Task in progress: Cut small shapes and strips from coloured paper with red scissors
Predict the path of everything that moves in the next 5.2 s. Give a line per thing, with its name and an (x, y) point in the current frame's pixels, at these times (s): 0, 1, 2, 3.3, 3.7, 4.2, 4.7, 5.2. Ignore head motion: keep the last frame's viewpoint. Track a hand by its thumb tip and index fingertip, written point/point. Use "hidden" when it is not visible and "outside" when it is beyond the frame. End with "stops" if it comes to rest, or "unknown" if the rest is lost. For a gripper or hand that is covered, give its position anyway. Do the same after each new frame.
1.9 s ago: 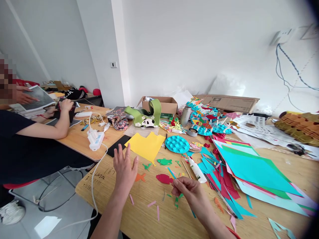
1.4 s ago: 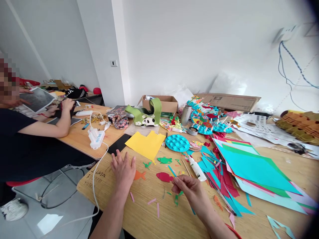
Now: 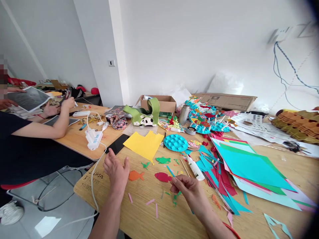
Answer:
left hand: (126, 156)/(110, 149) (171, 172)/(170, 175) (169, 173)/(168, 177) (172, 176)/(171, 180) stops

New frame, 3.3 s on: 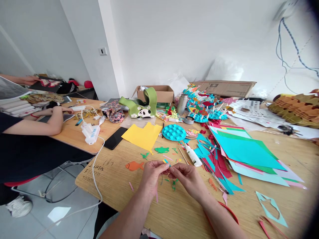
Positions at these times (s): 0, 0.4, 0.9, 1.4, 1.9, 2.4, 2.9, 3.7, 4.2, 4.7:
left hand: (170, 164)/(170, 168) (170, 164)/(170, 168) (169, 164)/(169, 167) (169, 163)/(170, 168) (169, 164)/(169, 169) (166, 162)/(166, 165) (165, 161)/(165, 162) (164, 183)/(165, 172) (166, 183)/(165, 171) (169, 183)/(166, 170)
right hand: (170, 167)/(169, 176) (170, 167)/(169, 176) (169, 168)/(169, 176) (170, 167)/(168, 175) (169, 168)/(168, 176) (168, 166)/(168, 171) (169, 164)/(170, 171) stops

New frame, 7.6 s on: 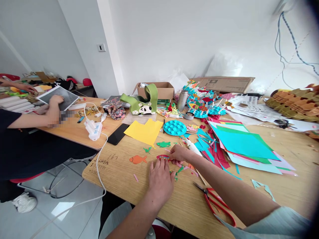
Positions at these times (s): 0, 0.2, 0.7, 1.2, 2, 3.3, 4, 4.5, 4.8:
blue and yellow paper strips: (166, 158) (167, 159) (166, 158) (166, 158) (167, 157) (169, 162) (170, 164) stops
left hand: (174, 171)/(167, 160) (174, 172)/(167, 160) (174, 172)/(167, 160) (173, 172)/(168, 160) (173, 172)/(167, 159) (173, 162)/(173, 167) (173, 163)/(172, 170) (175, 164)/(173, 171) (176, 165)/(174, 171)
right hand: (169, 161)/(172, 161) (168, 161)/(172, 161) (168, 161)/(172, 163) (167, 161)/(172, 162) (167, 160)/(171, 161) (176, 166)/(177, 171) (175, 168)/(176, 174) stops

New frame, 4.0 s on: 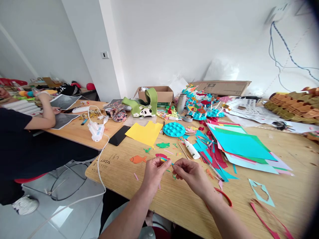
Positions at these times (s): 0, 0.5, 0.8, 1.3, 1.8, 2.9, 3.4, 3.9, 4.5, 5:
right hand: (172, 165)/(173, 171) (172, 167)/(174, 172) (171, 167)/(172, 171) (171, 166)/(171, 171) (172, 166)/(169, 171) (166, 162)/(168, 167) stops

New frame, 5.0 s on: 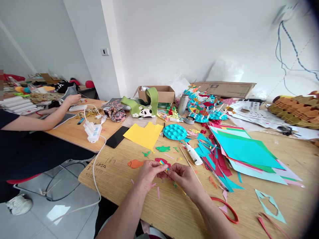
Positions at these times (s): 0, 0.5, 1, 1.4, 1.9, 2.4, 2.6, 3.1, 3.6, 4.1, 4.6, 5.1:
blue and yellow paper strips: (167, 169) (167, 169) (169, 173) (171, 176) (168, 170) (164, 167) stops
left hand: (169, 165)/(168, 171) (168, 165)/(167, 171) (167, 164)/(166, 169) (167, 163)/(166, 167) (166, 163)/(166, 165) (167, 164)/(167, 167) (167, 164)/(167, 168) (167, 164)/(167, 168) (167, 163)/(167, 168) (167, 164)/(166, 169) (167, 163)/(166, 167) (164, 161)/(165, 164)
right hand: (166, 171)/(169, 177) (165, 171)/(168, 176) (169, 165)/(169, 175) (179, 154)/(176, 149) (169, 163)/(167, 169) (166, 166)/(166, 171) (167, 167)/(166, 172) (166, 167)/(166, 172) (166, 167)/(166, 171) (166, 166)/(166, 172) (166, 167)/(166, 172) (168, 166)/(169, 171)

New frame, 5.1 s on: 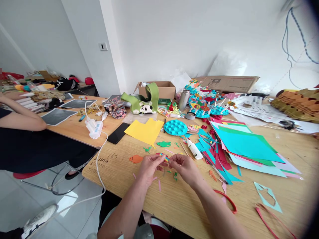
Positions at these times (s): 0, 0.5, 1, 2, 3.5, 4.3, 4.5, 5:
blue and yellow paper strips: (166, 160) (166, 157) (165, 158) (164, 157) (173, 161) (173, 161) (174, 161) (173, 153)
left hand: (165, 155)/(166, 159) (165, 167)/(164, 159) (166, 168)/(165, 161) stops
right hand: (169, 160)/(169, 165) (166, 159)/(170, 162) (164, 159)/(167, 163) (162, 157)/(167, 163) (166, 162)/(169, 164) (166, 161)/(169, 163) (166, 162)/(169, 162) (174, 157)/(177, 159)

